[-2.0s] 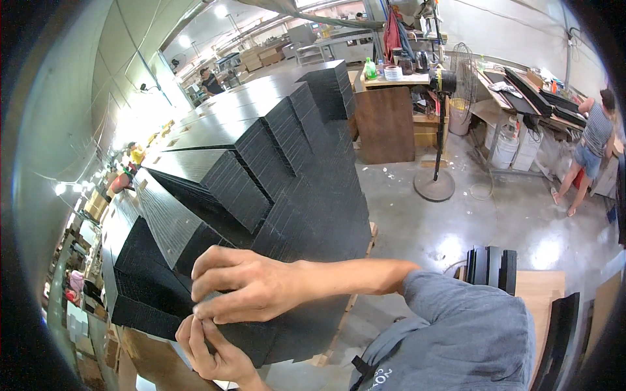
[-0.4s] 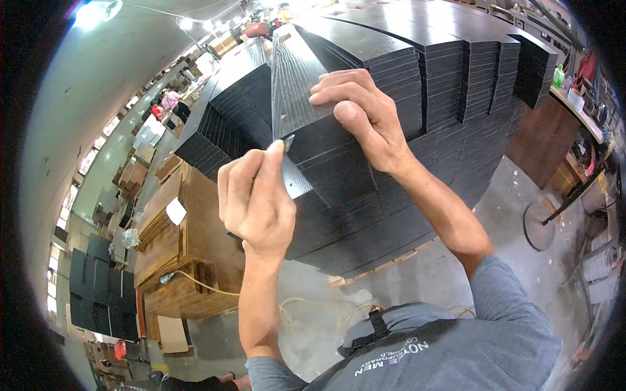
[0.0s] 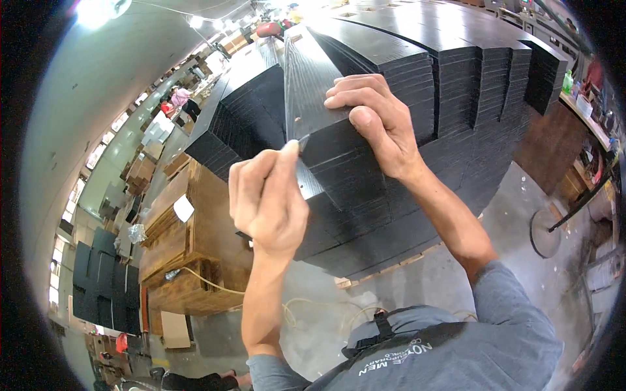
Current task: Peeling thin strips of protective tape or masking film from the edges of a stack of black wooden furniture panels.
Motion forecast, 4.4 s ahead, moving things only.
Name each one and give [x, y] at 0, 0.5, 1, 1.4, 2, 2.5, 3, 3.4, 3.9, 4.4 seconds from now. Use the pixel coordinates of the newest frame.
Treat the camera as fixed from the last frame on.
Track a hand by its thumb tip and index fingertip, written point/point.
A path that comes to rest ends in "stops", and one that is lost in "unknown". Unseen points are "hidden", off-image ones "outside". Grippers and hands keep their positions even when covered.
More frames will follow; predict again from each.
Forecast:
thin metal utility blade: [302, 145] [289, 144] [320, 159] [302, 145] [300, 194] [303, 197] [306, 199] [297, 148] [301, 148] [321, 183]
left hand: [285, 168]/[288, 144] [284, 162]/[281, 146] [296, 169]/[304, 149] [287, 161]/[290, 145] [293, 204]/[292, 190] [320, 231]/[324, 225] [292, 195]/[299, 211] [286, 140]/[288, 163] [289, 142]/[292, 163] [310, 171]/[310, 189]
right hand: [351, 112]/[335, 104] [353, 110]/[335, 105] [354, 110]/[334, 103] [359, 110]/[338, 103] [366, 130]/[360, 107] [336, 224]/[332, 227] [320, 183]/[322, 206] [305, 132]/[308, 157] [313, 135]/[313, 161] [336, 166]/[331, 190]

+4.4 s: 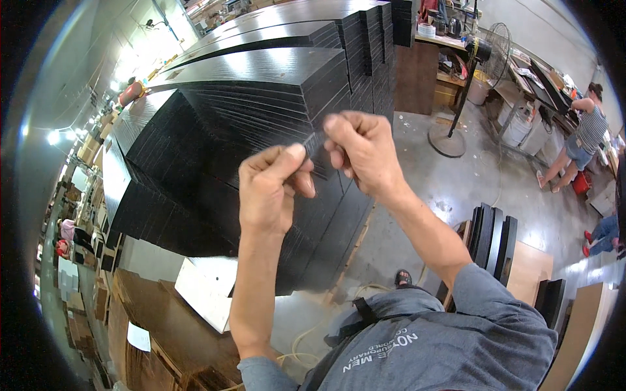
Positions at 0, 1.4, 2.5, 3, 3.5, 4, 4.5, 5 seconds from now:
thin metal utility blade: [313, 144] [308, 147] [332, 180] [320, 172] [318, 178] [324, 190] [319, 185] [304, 152]
left hand: [293, 142]/[302, 160] [293, 150]/[299, 169] [317, 184]/[324, 199] [299, 184]/[312, 188] [297, 185]/[309, 194] [305, 195]/[315, 201] [302, 189]/[313, 197] [286, 161]/[301, 176]
right hand: [326, 114]/[327, 145] [327, 124]/[325, 156] [338, 161]/[340, 182] [339, 151]/[341, 179] [332, 155]/[338, 179] [336, 169]/[340, 190] [333, 163]/[338, 185] [327, 131]/[330, 161]

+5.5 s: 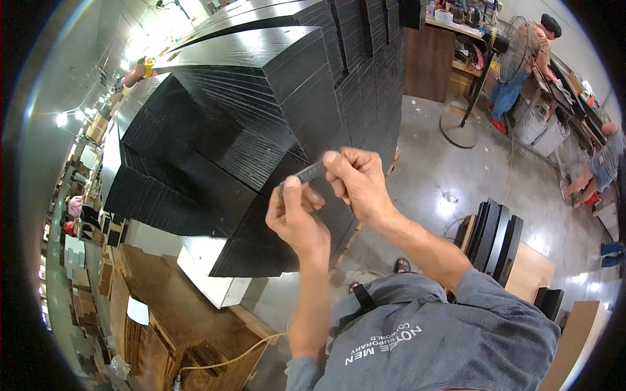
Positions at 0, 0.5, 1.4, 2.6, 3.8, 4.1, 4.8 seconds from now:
thin metal utility blade: [310, 173] [297, 152] [300, 146] [323, 184] [290, 159] [312, 168] [391, 182]
left hand: [289, 177]/[303, 190] [288, 186]/[265, 169] [273, 130]/[285, 157] [307, 174]/[317, 193] [278, 166]/[295, 173] [293, 172]/[307, 179] [314, 174]/[282, 166]
right hand: [328, 154]/[333, 179] [327, 132]/[331, 161] [317, 142]/[314, 171] [339, 177]/[342, 197] [315, 140]/[320, 162] [328, 150]/[330, 171] [408, 172]/[407, 179]

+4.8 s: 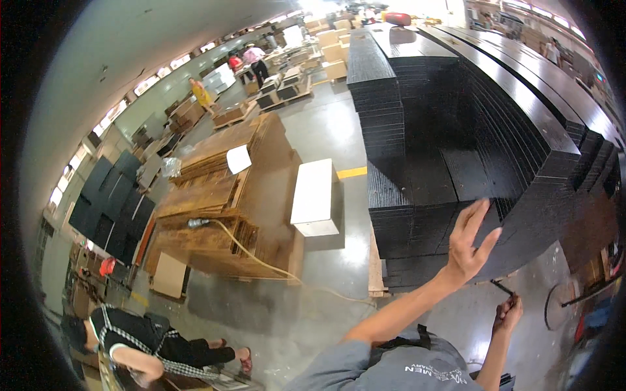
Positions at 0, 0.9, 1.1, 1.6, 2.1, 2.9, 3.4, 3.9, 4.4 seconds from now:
thin metal utility blade: [503, 287] [490, 293] [487, 296] [494, 297] [494, 271] [499, 227] [502, 228] [530, 186] [516, 198]
left hand: [496, 230]/[487, 204] [496, 229]/[491, 212] [498, 228]/[491, 212] [484, 231]/[482, 217] [488, 279]/[497, 260] [498, 235]/[497, 222] [497, 237]/[496, 219] [522, 198]/[521, 188] [518, 202]/[511, 180]
right hand: [517, 293]/[512, 296] [505, 296]/[502, 301] [502, 299]/[499, 303] [511, 302]/[505, 309] [505, 264]/[497, 280] [526, 230]/[534, 209] [527, 235]/[534, 213] [561, 189]/[567, 163] [536, 193]/[547, 169]

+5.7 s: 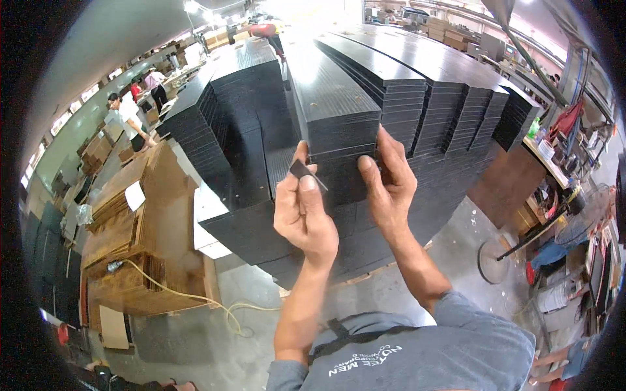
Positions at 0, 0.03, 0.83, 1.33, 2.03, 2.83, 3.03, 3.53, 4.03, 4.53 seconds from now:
thin metal utility blade: [304, 173] [303, 173] [300, 169] [292, 159] [291, 160] [299, 123] [288, 132] [283, 130] [290, 134] [298, 130]
left hand: [303, 178]/[308, 171] [303, 178]/[307, 169] [303, 174]/[306, 164] [296, 163]/[302, 155] [291, 161]/[291, 150] [285, 137]/[295, 118] [280, 145]/[289, 125] [278, 143]/[284, 121] [281, 144]/[284, 123] [279, 151]/[291, 132]
right hand: [360, 162]/[375, 127] [360, 161]/[374, 127] [358, 158]/[372, 124] [359, 149]/[375, 109] [372, 142]/[381, 109] [346, 120]/[346, 105] [340, 125]/[343, 110] unknown

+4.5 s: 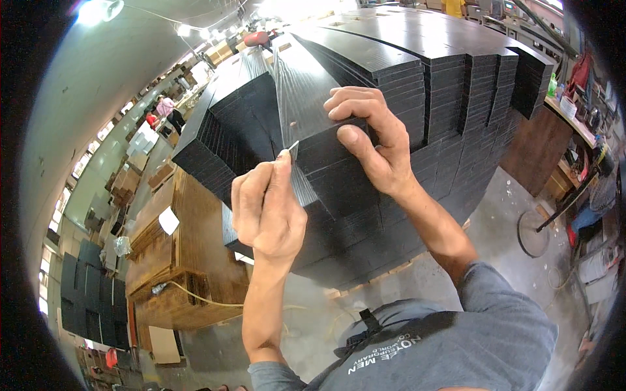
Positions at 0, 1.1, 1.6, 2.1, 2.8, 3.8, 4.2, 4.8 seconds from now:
thin metal utility blade: [292, 151] [302, 161] [294, 148] [304, 152] [318, 158] [321, 184] [326, 196] [315, 171]
left hand: [281, 173]/[283, 156] [287, 172]/[286, 164] [287, 155]/[283, 141] [295, 170]/[292, 163] [296, 177]/[304, 162] [304, 183]/[304, 177] [311, 194]/[311, 190] [298, 178]/[297, 170]
right hand: [340, 131]/[338, 114] [350, 126]/[341, 111] [365, 125]/[355, 95] stops

